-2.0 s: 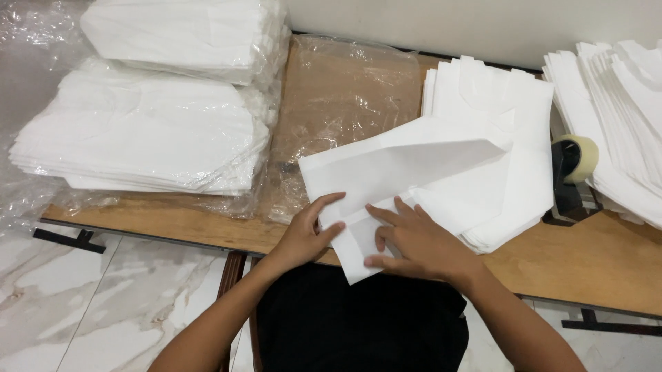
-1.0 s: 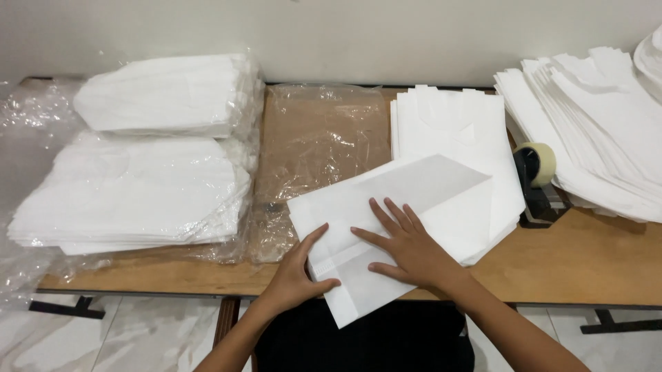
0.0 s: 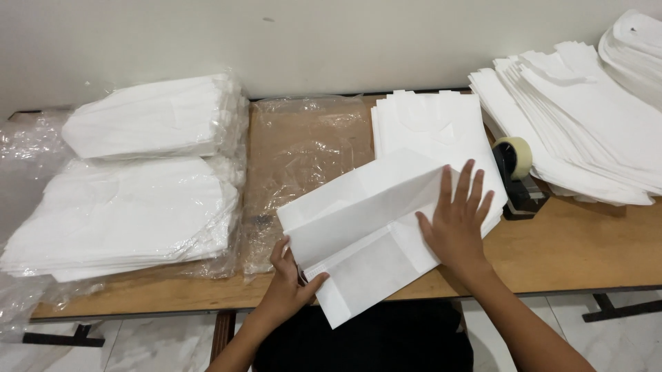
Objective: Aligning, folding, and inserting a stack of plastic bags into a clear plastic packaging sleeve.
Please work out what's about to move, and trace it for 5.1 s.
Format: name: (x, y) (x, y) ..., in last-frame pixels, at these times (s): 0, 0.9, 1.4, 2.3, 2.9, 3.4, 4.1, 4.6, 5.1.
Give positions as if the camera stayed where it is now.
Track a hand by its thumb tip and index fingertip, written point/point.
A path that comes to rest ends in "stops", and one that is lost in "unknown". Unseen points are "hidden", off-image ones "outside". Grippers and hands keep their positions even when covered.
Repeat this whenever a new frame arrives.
small stack of white bags: (374, 229) (371, 235) (371, 235) (368, 237) (368, 234) (366, 232) (368, 224) stops
left hand: (323, 275)/(289, 238) (327, 275)/(322, 245) (333, 278)/(318, 237) (328, 277)/(305, 235) (326, 278)/(287, 226) (324, 275)/(284, 233) (311, 263)/(313, 234) (317, 274)/(300, 226) (318, 274)/(302, 227)
right hand: (417, 214)/(448, 171) (332, 290)/(316, 251) (338, 290)/(316, 230) (365, 245)/(365, 200) (324, 228)/(308, 189) (315, 230)/(317, 226) (344, 296)/(338, 291) (338, 254)/(334, 216) (398, 184)/(433, 151)

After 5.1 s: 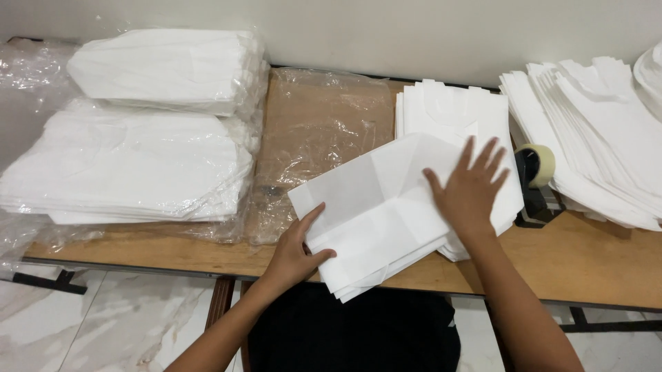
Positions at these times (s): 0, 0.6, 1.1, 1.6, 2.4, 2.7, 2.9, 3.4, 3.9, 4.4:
small stack of white bags: (383, 210) (391, 211) (397, 216) (401, 220) (396, 221) (398, 219) (402, 220) (395, 216) (393, 189) (430, 185)
left hand: (333, 253)/(321, 204) (330, 237)/(287, 191) (309, 228)/(323, 214) (315, 246)/(319, 207) (343, 264)/(337, 232) (344, 265)/(336, 232) (344, 265)/(337, 232) (343, 260)/(332, 224) (347, 253)/(325, 211) (288, 207)/(307, 212)
right hand: (424, 174)/(465, 146) (448, 184)/(465, 163) (399, 230)/(415, 197) (389, 260)/(382, 246) (384, 228)/(389, 195) (449, 196)/(471, 175) (389, 229)/(387, 195) (460, 205)/(481, 208) (403, 209)/(415, 205) (434, 203)/(432, 188)

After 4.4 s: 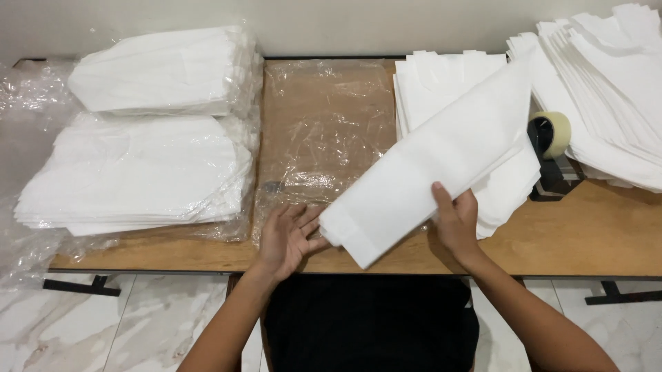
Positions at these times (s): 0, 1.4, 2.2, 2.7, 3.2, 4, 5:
small stack of white bags: (429, 165) (419, 194) (426, 259) (428, 283) (397, 252) (371, 247) (350, 218)
left hand: (286, 200)/(308, 203) (334, 245)/(337, 228) (326, 210)/(333, 195) (333, 170)/(344, 163) (363, 261)/(345, 213) (321, 236)/(327, 207) (315, 262)/(321, 220)
right hand: (434, 184)/(432, 168) (417, 151)/(401, 140) (429, 230)/(393, 211) (390, 234)/(369, 203) (362, 197)/(375, 194) (389, 209)/(381, 172) (394, 218)/(390, 216)

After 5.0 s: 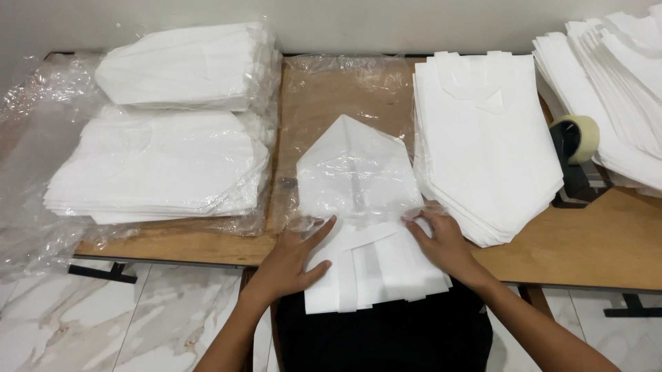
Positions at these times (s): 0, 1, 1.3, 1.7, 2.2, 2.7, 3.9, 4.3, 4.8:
small stack of white bags: (364, 219) (363, 204) (364, 196) (363, 185) (358, 168) (357, 153) (341, 132) (340, 122) (343, 118)
left hand: (328, 261)/(335, 220) (328, 275)/(337, 249) (332, 282)/(339, 240) (330, 254)/(324, 222) (316, 235)/(318, 218) (310, 239)/(310, 223) (332, 234)/(313, 202) (330, 241)/(324, 218) (346, 252)/(342, 243)
right hand: (409, 220)/(405, 219) (407, 231)/(421, 184) (404, 241)/(420, 187) (392, 285)/(404, 191) (389, 231)/(409, 211) (398, 234)/(404, 225) (372, 221)/(379, 234) (363, 209)/(375, 217) (357, 206)/(373, 195)

